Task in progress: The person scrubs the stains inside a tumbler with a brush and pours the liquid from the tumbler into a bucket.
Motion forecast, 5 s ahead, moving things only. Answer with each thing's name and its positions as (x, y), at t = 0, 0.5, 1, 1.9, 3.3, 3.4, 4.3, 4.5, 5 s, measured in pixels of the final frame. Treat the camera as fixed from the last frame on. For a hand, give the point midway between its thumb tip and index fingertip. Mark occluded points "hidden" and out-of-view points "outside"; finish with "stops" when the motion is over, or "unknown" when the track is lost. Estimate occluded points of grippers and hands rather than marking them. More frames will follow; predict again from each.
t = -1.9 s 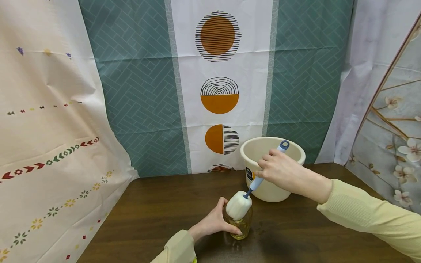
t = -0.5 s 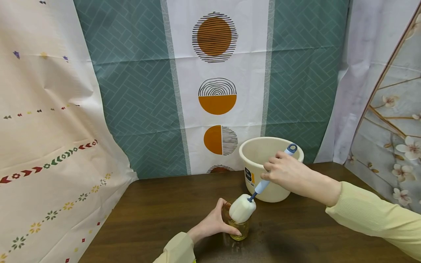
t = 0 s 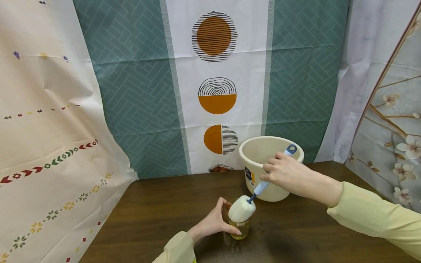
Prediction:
sponge brush with blue handle: (261, 188) (259, 190) (256, 192) (252, 194) (250, 195) (250, 195) (249, 194) (249, 192) (250, 191)
right hand: (267, 177) (265, 179) (262, 181) (257, 184) (252, 184) (252, 183) (251, 182) stops

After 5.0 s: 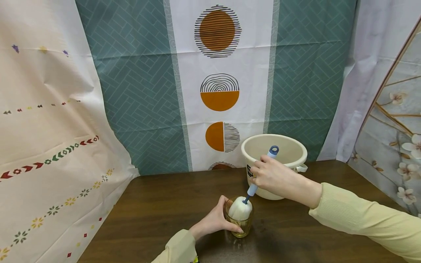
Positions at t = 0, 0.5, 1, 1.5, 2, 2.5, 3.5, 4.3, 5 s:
sponge brush with blue handle: (253, 189) (253, 189) (254, 187) (255, 186) (255, 186) stops
right hand: (255, 178) (256, 177) (257, 176) (258, 176) (259, 174) (259, 171) (263, 170) (262, 169) (260, 172)

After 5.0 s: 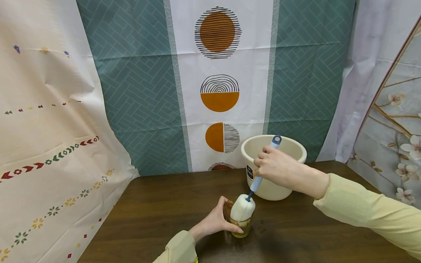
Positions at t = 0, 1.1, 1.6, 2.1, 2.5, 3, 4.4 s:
sponge brush with blue handle: (257, 183) (255, 188) (253, 191) (252, 194) (252, 194) (252, 194) (253, 188)
right hand: (260, 173) (257, 177) (255, 180) (255, 183) (255, 183) (254, 183) (255, 177)

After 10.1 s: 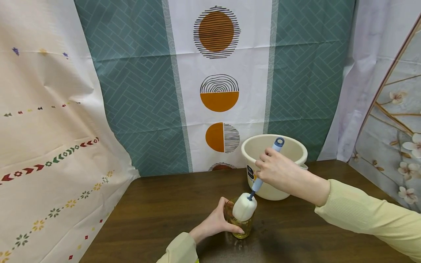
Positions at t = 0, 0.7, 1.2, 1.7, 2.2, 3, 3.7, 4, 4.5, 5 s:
sponge brush with blue handle: (258, 184) (256, 187) (255, 188) (254, 188) (254, 185) (257, 185) (256, 188) (254, 191) (253, 194) (253, 194)
right hand: (263, 173) (261, 176) (259, 176) (258, 176) (258, 175) (261, 175) (260, 177) (257, 179) (254, 180) (254, 181)

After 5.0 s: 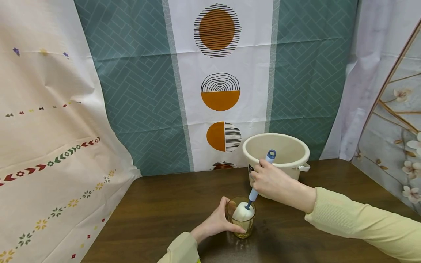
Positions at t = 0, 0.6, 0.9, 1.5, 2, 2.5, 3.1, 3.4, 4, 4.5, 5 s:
sponge brush with blue handle: (254, 194) (254, 195) (253, 194) (254, 189) (255, 186) (255, 185) (257, 186) (258, 187) (256, 186) (255, 183) (257, 182)
right hand: (255, 180) (255, 182) (254, 181) (256, 177) (257, 174) (259, 173) (262, 174) (262, 175) (261, 175) stops

